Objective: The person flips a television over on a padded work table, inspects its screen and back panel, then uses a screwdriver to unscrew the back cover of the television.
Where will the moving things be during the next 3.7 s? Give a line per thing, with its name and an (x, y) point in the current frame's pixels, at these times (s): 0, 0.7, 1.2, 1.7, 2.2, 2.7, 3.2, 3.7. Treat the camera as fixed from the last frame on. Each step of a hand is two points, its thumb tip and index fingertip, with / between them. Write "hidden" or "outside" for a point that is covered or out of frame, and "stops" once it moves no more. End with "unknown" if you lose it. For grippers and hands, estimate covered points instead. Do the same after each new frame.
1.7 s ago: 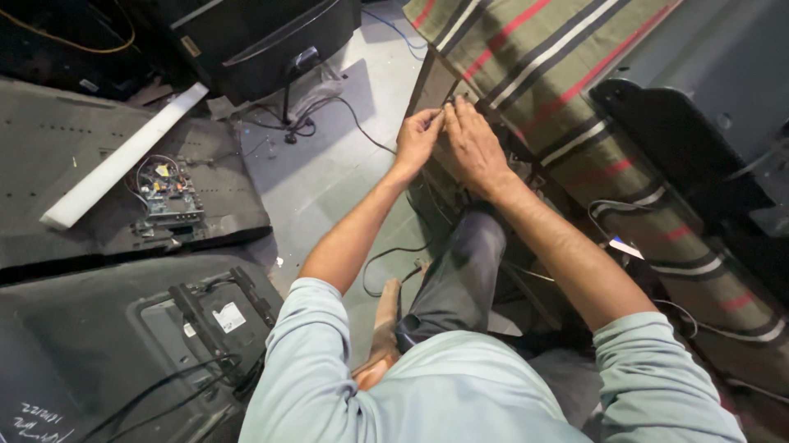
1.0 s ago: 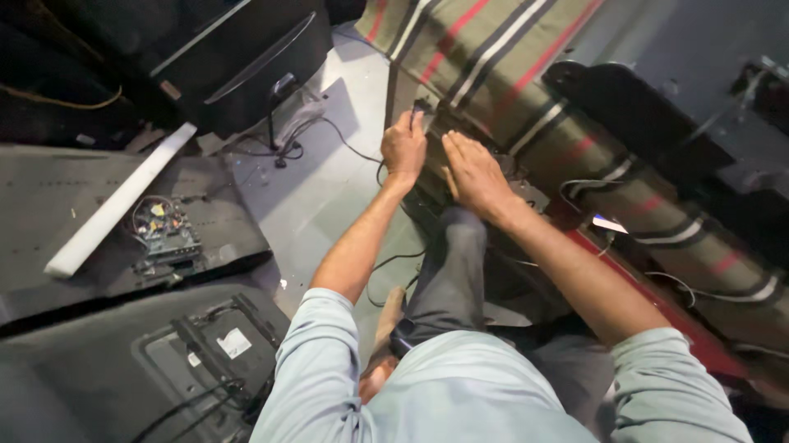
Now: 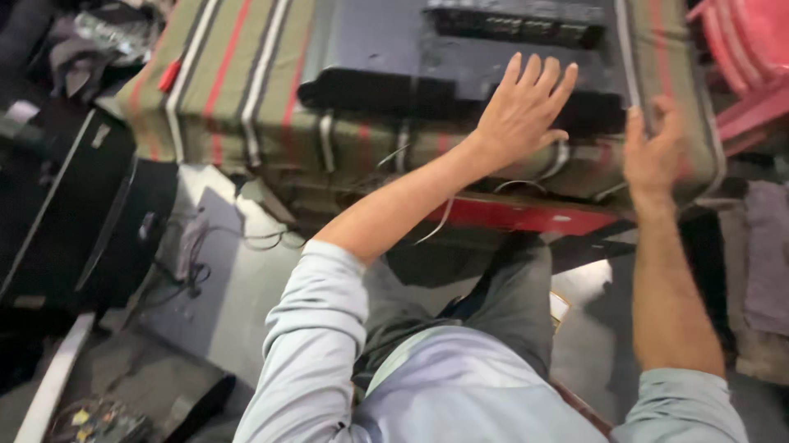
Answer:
black Onida flat-screen television: (462, 52) (348, 3) outside outside outside (460, 18) (479, 32) (476, 38)
right hand: (633, 112)/(650, 101) (590, 82)/(576, 81) (330, 3)/(314, 32) outside outside (623, 20)/(618, 38) (636, 28)/(628, 47) (639, 44)/(624, 55)

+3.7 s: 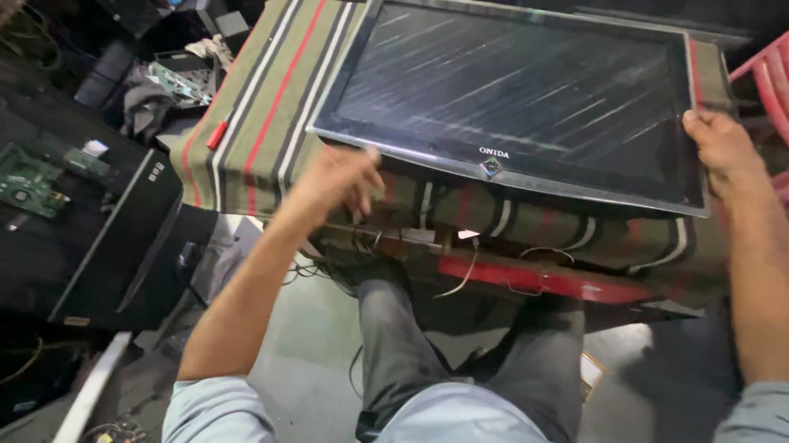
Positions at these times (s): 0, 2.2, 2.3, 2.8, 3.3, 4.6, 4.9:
black Onida flat-screen television: (512, 92) (516, 31) (514, 27) (528, 22) (523, 23) (531, 55) (525, 58)
left hand: (362, 142)/(369, 173) outside outside outside outside (329, 33)/(325, 50) (328, 33)/(324, 54)
right hand: (686, 112)/(669, 121) (714, 61)/(694, 66) (720, 60)/(699, 65) (743, 62)/(719, 64) (739, 62)/(707, 66) (735, 55)/(705, 73) (734, 57)/(701, 68)

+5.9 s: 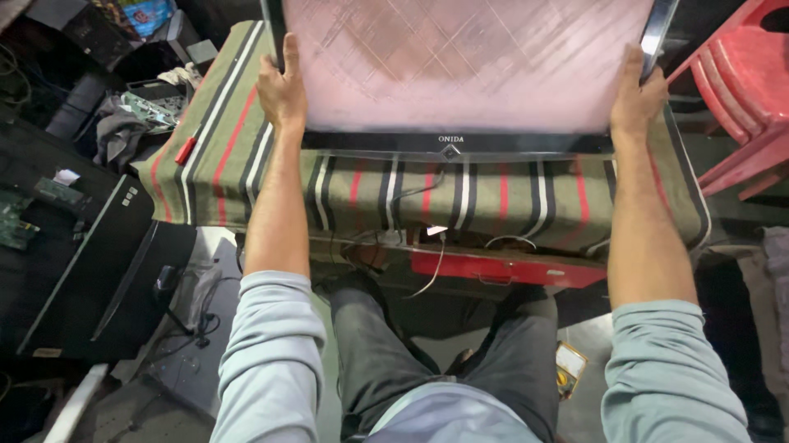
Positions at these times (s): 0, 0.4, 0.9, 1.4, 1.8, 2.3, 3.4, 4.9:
black Onida flat-screen television: (459, 59) (463, 54) (471, 47) (466, 53) (474, 52) (470, 45) (462, 72) (467, 62)
left hand: (293, 31)/(286, 65) (298, 21)/(287, 36) (294, 22)/(290, 43) (292, 38)/(289, 61) (291, 48)/(294, 68) (292, 50)/(291, 73) (292, 43)/(289, 68) (306, 21)/(287, 25)
right hand: (636, 33)/(633, 51) (627, 27)/(630, 52) (637, 32)/(635, 48) (652, 48)/(643, 38) (656, 60)/(651, 57) (653, 63)/(647, 62) (649, 50)/(644, 64) (634, 35)/(634, 60)

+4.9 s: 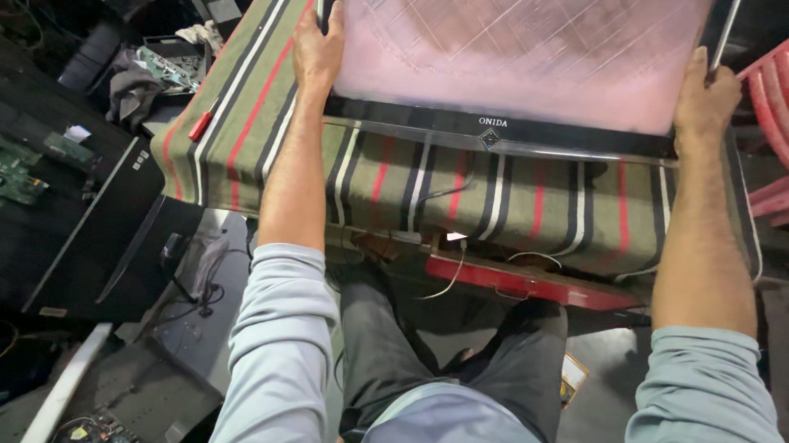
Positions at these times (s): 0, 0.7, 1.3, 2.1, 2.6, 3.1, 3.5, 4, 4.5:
black Onida flat-screen television: (512, 55) (503, 73) (495, 85) (497, 90) (508, 94) (518, 98) (494, 99) (492, 99) (489, 95)
black power plug with cord: (249, 221) (249, 221) (249, 221) (249, 221) (249, 221) (246, 219) (251, 222) (205, 228) (278, 88)
left hand: outside (325, 46)/(312, 62) (339, 50)/(312, 64) (346, 48)/(324, 63) (134, 175)/(157, 181) (254, 210)/(242, 199) (250, 214)/(240, 201) (222, 218)/(198, 200) (299, 82)/(301, 83)
right hand: (702, 44)/(696, 71) (693, 85)/(682, 115) (662, 113)/(657, 131) (666, 112)/(674, 130) unknown

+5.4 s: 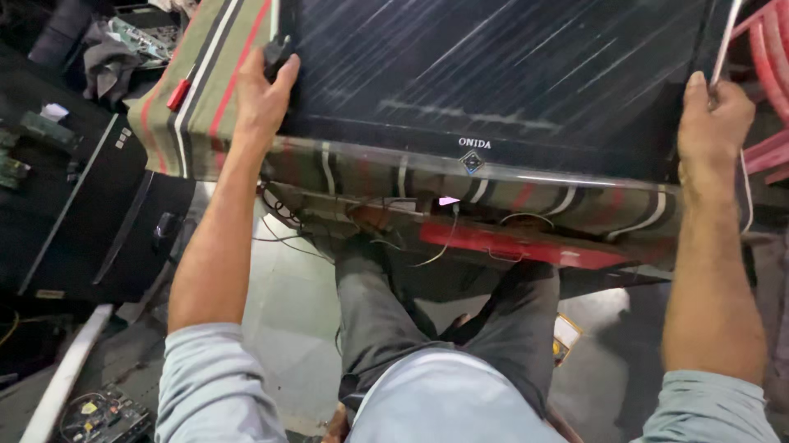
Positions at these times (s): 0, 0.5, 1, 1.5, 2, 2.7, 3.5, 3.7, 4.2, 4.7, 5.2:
black power plug with cord: (276, 55) (265, 75) (265, 81) (266, 78) (269, 78) (271, 76) (272, 74) (271, 71) (279, 57) (287, 51) (292, 51)
left hand: (295, 58)/(287, 61) (287, 71)/(278, 79) (285, 77)/(278, 82) (286, 76)/(279, 83) (289, 77)/(281, 82) (290, 74)/(282, 79) (290, 71)/(282, 77) (291, 68)/(282, 73) (297, 56)/(290, 58) (307, 47)/(291, 59) (312, 49)/(294, 58)
right hand: (697, 84)/(689, 98) (712, 99)/(705, 119) (712, 102)/(704, 122) (695, 108)/(704, 119) (702, 96)/(719, 85) (707, 94)/(733, 76) (701, 102)/(700, 114) (696, 95)/(694, 112) (685, 82)/(683, 100) (666, 69)/(663, 92) (656, 75)/(664, 102)

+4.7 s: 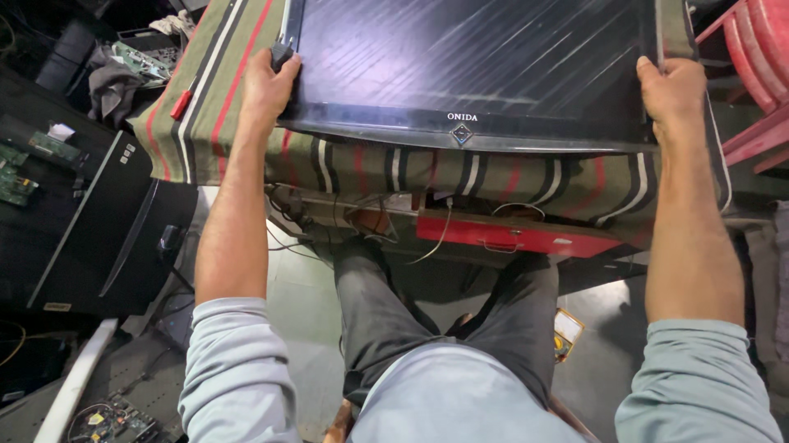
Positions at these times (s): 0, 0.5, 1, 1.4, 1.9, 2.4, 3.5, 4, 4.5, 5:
black Onida flat-screen television: (471, 55) (469, 60) (479, 73) (486, 78) (485, 79) (480, 78) (467, 79) (460, 84) (461, 90) (462, 84)
black power plug with cord: (281, 55) (287, 56) (296, 60) (296, 63) (296, 65) (288, 69) (279, 71) (268, 72) (266, 73) (270, 65)
left hand: (300, 52)/(285, 65) (305, 54)/(288, 64) (314, 60)/(294, 69) (314, 68)/(295, 76) (312, 69)/(297, 77) (304, 72)/(290, 81) (295, 74)/(284, 82) (284, 77)/(272, 88) (283, 76)/(269, 85) (292, 64)/(276, 73)
right hand: (639, 58)/(639, 80) (631, 65)/(641, 89) (572, 107)/(607, 66) (534, 104)/(554, 94) (529, 110)/(546, 100) (502, 128)/(514, 109) (570, 98)/(606, 64) (519, 183)/(569, 125) (531, 146)/(574, 124) (339, 160)/(376, 107)

